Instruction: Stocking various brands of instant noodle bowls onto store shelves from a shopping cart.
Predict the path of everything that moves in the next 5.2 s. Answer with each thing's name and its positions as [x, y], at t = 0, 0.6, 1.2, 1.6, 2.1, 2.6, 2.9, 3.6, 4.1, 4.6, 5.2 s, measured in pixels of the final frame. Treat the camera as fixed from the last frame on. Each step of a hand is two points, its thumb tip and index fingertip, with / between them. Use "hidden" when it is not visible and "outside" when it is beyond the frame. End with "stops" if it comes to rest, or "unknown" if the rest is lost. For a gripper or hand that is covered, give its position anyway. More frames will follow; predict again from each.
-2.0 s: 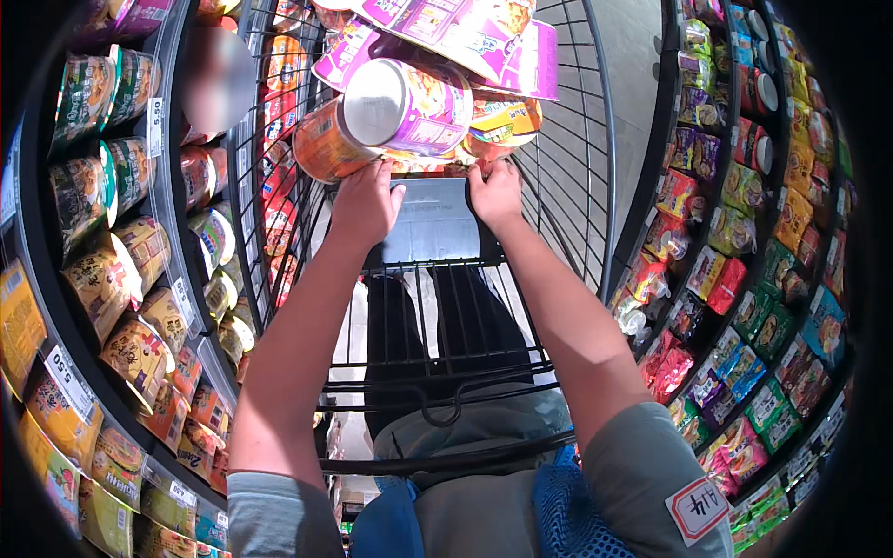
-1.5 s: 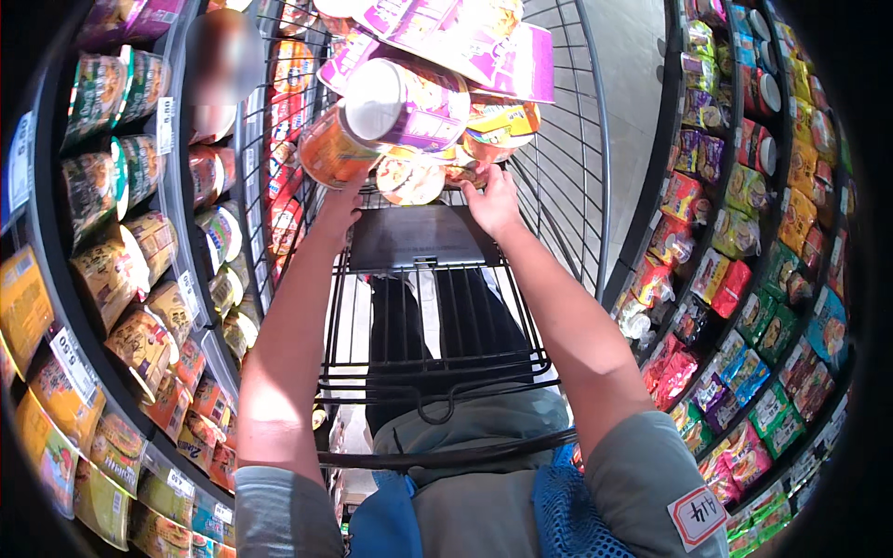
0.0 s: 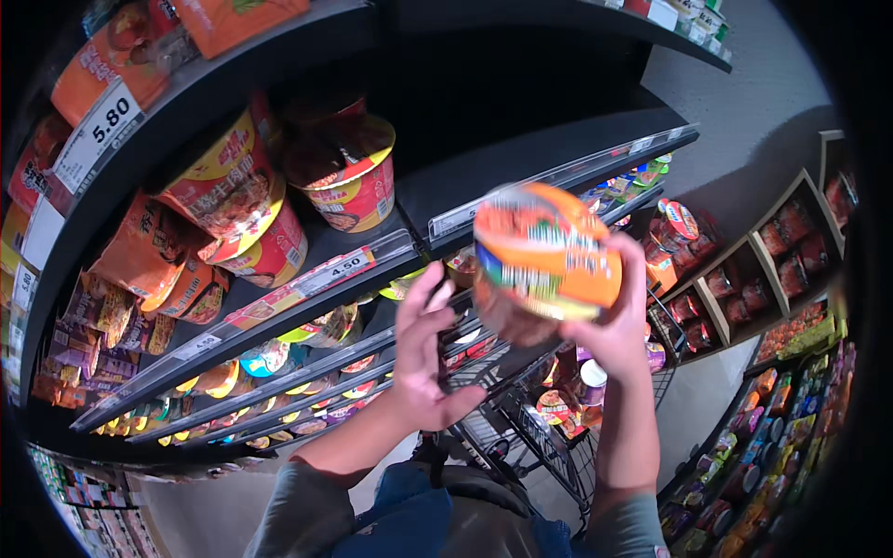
black wire shopping cart: [572, 405] [572, 405] [572, 405] [558, 417] [564, 418] [561, 409] [567, 416] [584, 418] [590, 413] [587, 425] [579, 434]
orange noodle bowl: [541, 265] [445, 146] [456, 156] stops
purple noodle bowl: [595, 379] [595, 379] [595, 379] [595, 379] [587, 381] [589, 361] [590, 371] [709, 158] [641, 87] [667, 106] [667, 106]
left hand: [491, 396]/[457, 311] [417, 388]/[406, 356] [489, 383]/[495, 365] [550, 406]/[548, 382] [577, 405]/[566, 379] [573, 385]/[570, 352] [573, 387]/[583, 352] [676, 108]/[671, 130] [616, 62]/[616, 75] [655, 67]/[631, 62] [551, 427]/[544, 414]
right hand: [555, 331]/[599, 238] [447, 156]/[493, 109] [644, 362]/[669, 345] [601, 470]/[611, 463] [605, 473]/[614, 463] [605, 472]/[615, 464] [605, 475]/[610, 472] [617, 487]/[621, 487] [617, 491]/[621, 495] [614, 501]/[623, 501] [617, 488]/[617, 490]

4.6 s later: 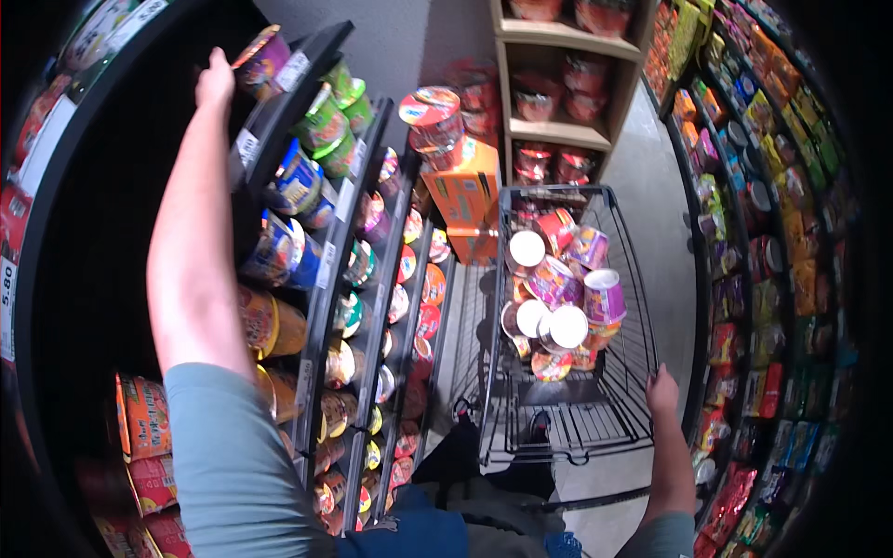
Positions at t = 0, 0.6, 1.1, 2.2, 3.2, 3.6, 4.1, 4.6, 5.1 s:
black wire shopping cart: [565, 342] [563, 365] [569, 362] [556, 369] [464, 467] stops
red and yellow noodle bowl: [551, 364] [551, 364] [566, 358] [600, 362] outside [110, 481] [126, 436] hidden hidden
left hand: [237, 42]/[230, 60] [533, 378]/[518, 371] [535, 360]/[514, 370] [551, 377]/[543, 379] outside outside outside [366, 524]/[379, 524] [559, 385]/[553, 383]
right hand: [654, 383]/[664, 373] [642, 378]/[644, 377] [641, 380]/[643, 380] [635, 375]/[637, 371] outside/[189, 485] [107, 488]/[83, 417] [90, 421]/[78, 388] [181, 393]/[157, 328] [623, 357]/[625, 347]

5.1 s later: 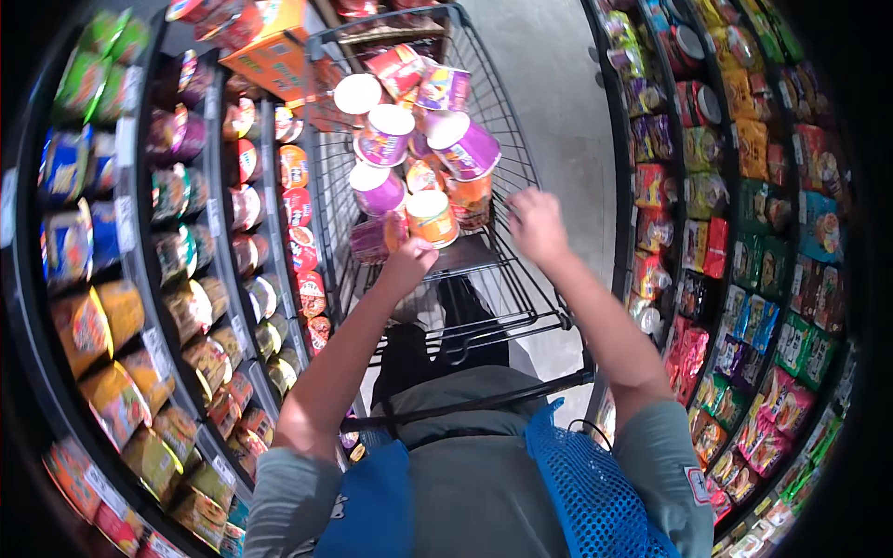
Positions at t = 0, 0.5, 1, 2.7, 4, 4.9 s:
black wire shopping cart: [433, 223] [448, 221] [433, 214] [378, 300] [366, 352] [431, 227]
left hand: [439, 256]/[433, 253] [409, 347]/[403, 332] [405, 388]/[395, 363] [335, 417]/[333, 406] [322, 429]/[320, 417] [360, 279]/[338, 251]
right hand: [516, 213]/[516, 200] [470, 212]/[492, 192] [464, 209]/[476, 189] [217, 495]/[141, 311] unknown

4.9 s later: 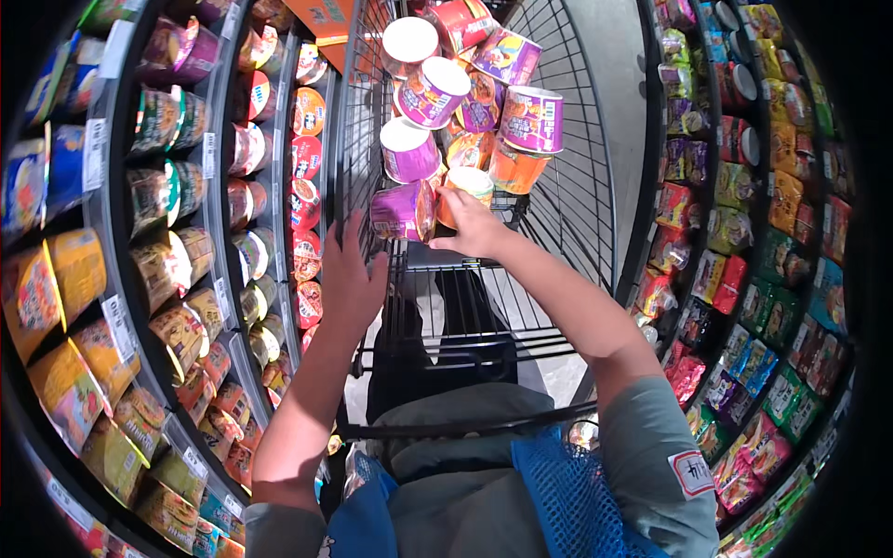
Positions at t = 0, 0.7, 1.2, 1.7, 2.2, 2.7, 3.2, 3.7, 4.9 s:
black wire shopping cart: [481, 209] [464, 204] [466, 211] [474, 215] [486, 211] [477, 181] [491, 159] [490, 188] [445, 196]
purple noodle bowl: [409, 149] [414, 149] [417, 137] [499, 36] [480, 42] stops
red and yellow noodle bowl: hidden hidden hidden [416, 167] [416, 167] [418, 170] [419, 171] [419, 173] [127, 533]
left hand: [378, 259]/[355, 221] [386, 263]/[372, 236] [397, 265]/[384, 241] [397, 266]/[383, 242] [407, 262]/[393, 241] [415, 248]/[394, 224] [418, 248]/[404, 232] [405, 254]/[393, 234] [207, 493]/[138, 435]
right hand: [436, 242]/[443, 188] [409, 167]/[431, 132] [410, 154]/[441, 108] [495, 9]/[493, 6] [438, 174]/[438, 169] [469, 176]/[475, 158] [425, 166]/[428, 164] [425, 192]/[432, 149] [223, 543]/[66, 398]

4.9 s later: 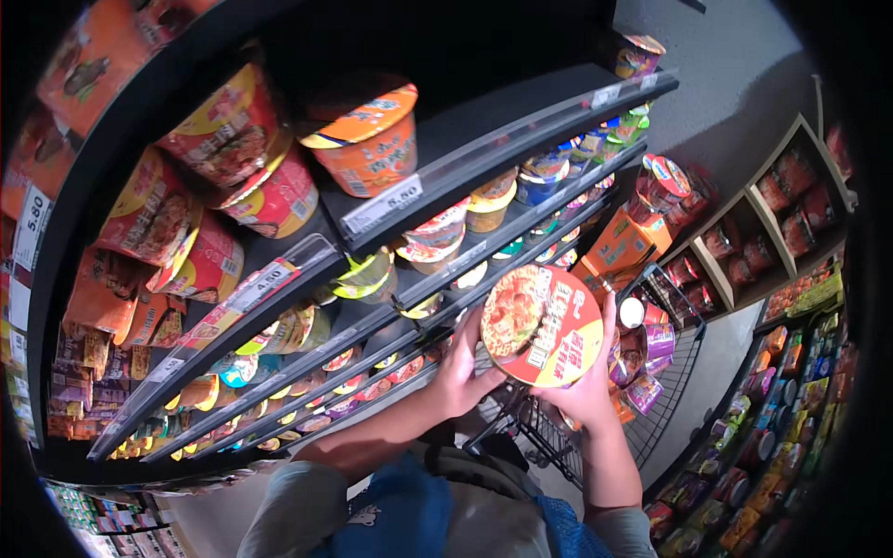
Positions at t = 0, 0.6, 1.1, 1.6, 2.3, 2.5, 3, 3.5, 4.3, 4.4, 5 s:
red and yellow noodle bowl: [541, 326] [495, 61] [407, 77] hidden hidden hidden hidden hidden hidden hidden hidden
orange noodle bowl: [606, 348] [606, 348] [606, 348] [606, 348] [606, 348] [606, 348] [606, 348] [606, 348] [600, 380] [597, 366] [415, 127]
orange noodle bowl with white base: hidden hidden hidden hidden [587, 392] [589, 393] [590, 391] [593, 411] [593, 411] [593, 411] hidden
left hand: [507, 372]/[487, 308] [409, 398]/[405, 373] [395, 420]/[394, 400] [396, 416]/[396, 401] [492, 424]/[497, 414] [495, 432]/[500, 422] [492, 434]/[497, 426] [494, 435]/[500, 429] [516, 429]/[519, 412] [526, 426]/[525, 389] [391, 226]/[315, 124]
right hand: [527, 394]/[605, 295] [515, 48]/[538, 39] [382, 79]/[395, 36] [437, 71]/[426, 46] [550, 421]/[564, 398] [548, 412]/[566, 391] [549, 413]/[556, 396] [558, 391]/[578, 392] [604, 386]/[618, 365] [610, 378]/[622, 352] [412, 248]/[506, 91]

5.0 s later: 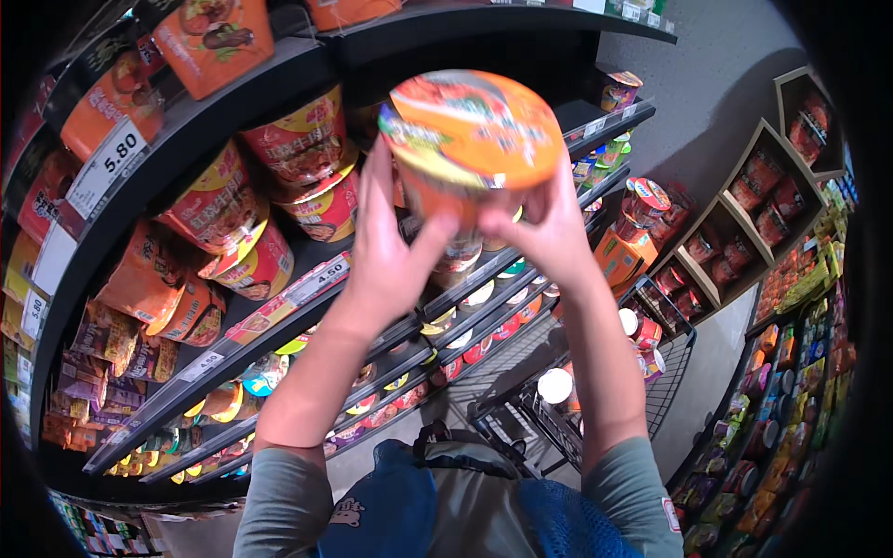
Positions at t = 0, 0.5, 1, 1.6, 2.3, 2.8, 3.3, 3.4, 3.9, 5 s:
black wire shopping cart: [593, 384] [593, 384] [595, 397] [595, 410] [574, 422] [524, 431] [497, 456] [496, 458] [485, 458] [485, 458]
orange noodle bowl: [472, 146] [420, 106] [411, 105] stops
purple noodle bowl: hidden hidden [627, 367] [627, 367] [627, 367] [627, 367] [550, 419] [553, 419] [670, 311] [589, 69]
left hand: [458, 216]/[392, 138] [442, 251]/[409, 198] [478, 416]/[478, 399] [467, 407]/[468, 384] [528, 506]/[523, 498] [552, 440]/[532, 431] [534, 428]/[501, 434] [530, 432]/[498, 439] [615, 367]/[567, 375] [576, 330]/[557, 327]
right hand: [479, 228]/[529, 123] [412, 142]/[476, 82] [560, 475]/[573, 468] [541, 508]/[549, 490] [635, 535]/[636, 521] [635, 400]/[634, 385] [620, 422]/[611, 414] [622, 421]/[611, 414] [642, 332]/[614, 302] [630, 63]/[628, 41]

